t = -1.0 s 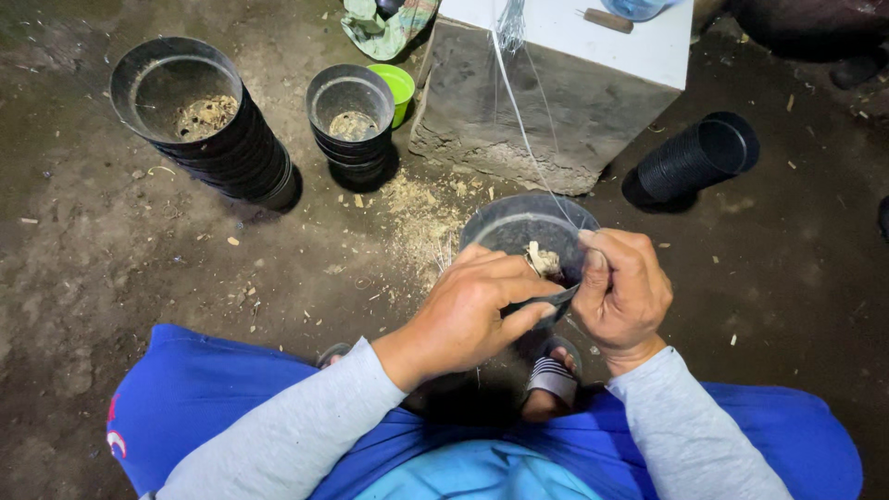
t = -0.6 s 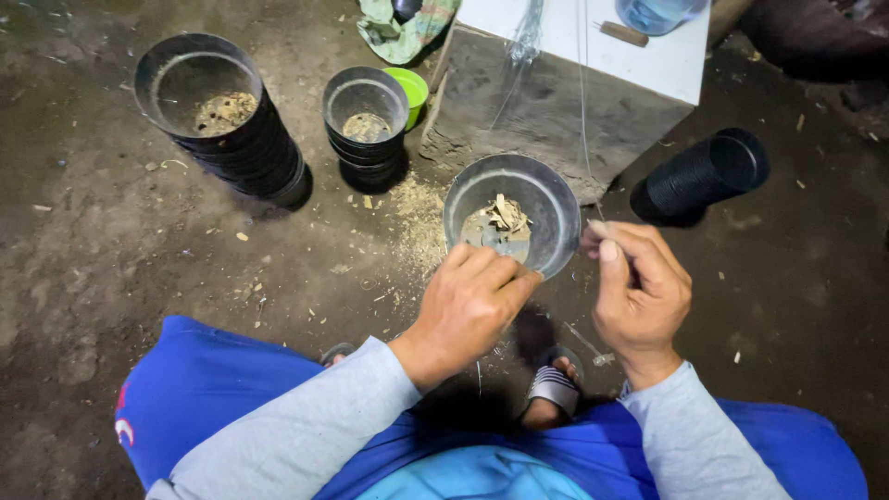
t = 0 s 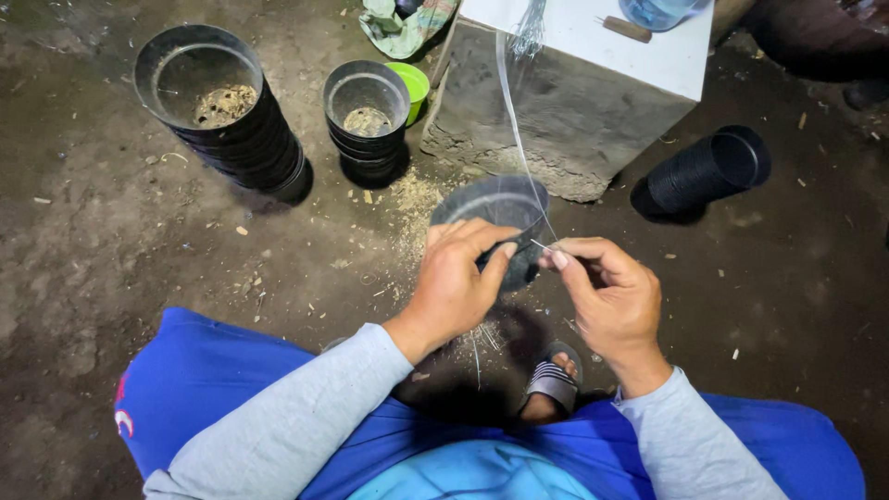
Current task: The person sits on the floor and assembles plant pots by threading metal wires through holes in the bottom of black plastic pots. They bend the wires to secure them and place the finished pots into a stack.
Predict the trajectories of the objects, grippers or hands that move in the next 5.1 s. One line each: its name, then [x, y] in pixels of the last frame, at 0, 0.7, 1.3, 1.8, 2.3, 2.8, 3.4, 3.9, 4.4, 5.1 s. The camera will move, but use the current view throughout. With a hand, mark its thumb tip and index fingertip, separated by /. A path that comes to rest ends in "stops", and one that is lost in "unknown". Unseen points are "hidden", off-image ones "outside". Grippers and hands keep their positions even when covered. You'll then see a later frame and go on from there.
black plastic pot with wood chips: [493, 229] [510, 255] [494, 218] [501, 213] [525, 214] [519, 217] [523, 214] [526, 214] [518, 237] [548, 283]
three-strand metal wire hanger: [522, 150] [502, 156] [540, 143] [563, 142] [603, 138] [598, 141] [602, 136] [605, 140] [623, 129] [548, 116]
left hand: [510, 250]/[517, 235] [515, 254]/[519, 240] [515, 278]/[525, 259] [512, 284]/[523, 266] [491, 279]/[495, 263] [499, 284]/[500, 270] [486, 278]/[496, 260] [486, 270]/[488, 250] [464, 225]/[474, 184] [494, 242]/[486, 221]
right hand: [558, 254]/[554, 247] [553, 254]/[549, 249] [537, 268]/[542, 259] [536, 275]/[538, 255] [566, 274]/[570, 253] [561, 274]/[565, 255] [566, 273]/[568, 255] [564, 274]/[568, 256] [592, 273]/[591, 265] [627, 250]/[618, 251]

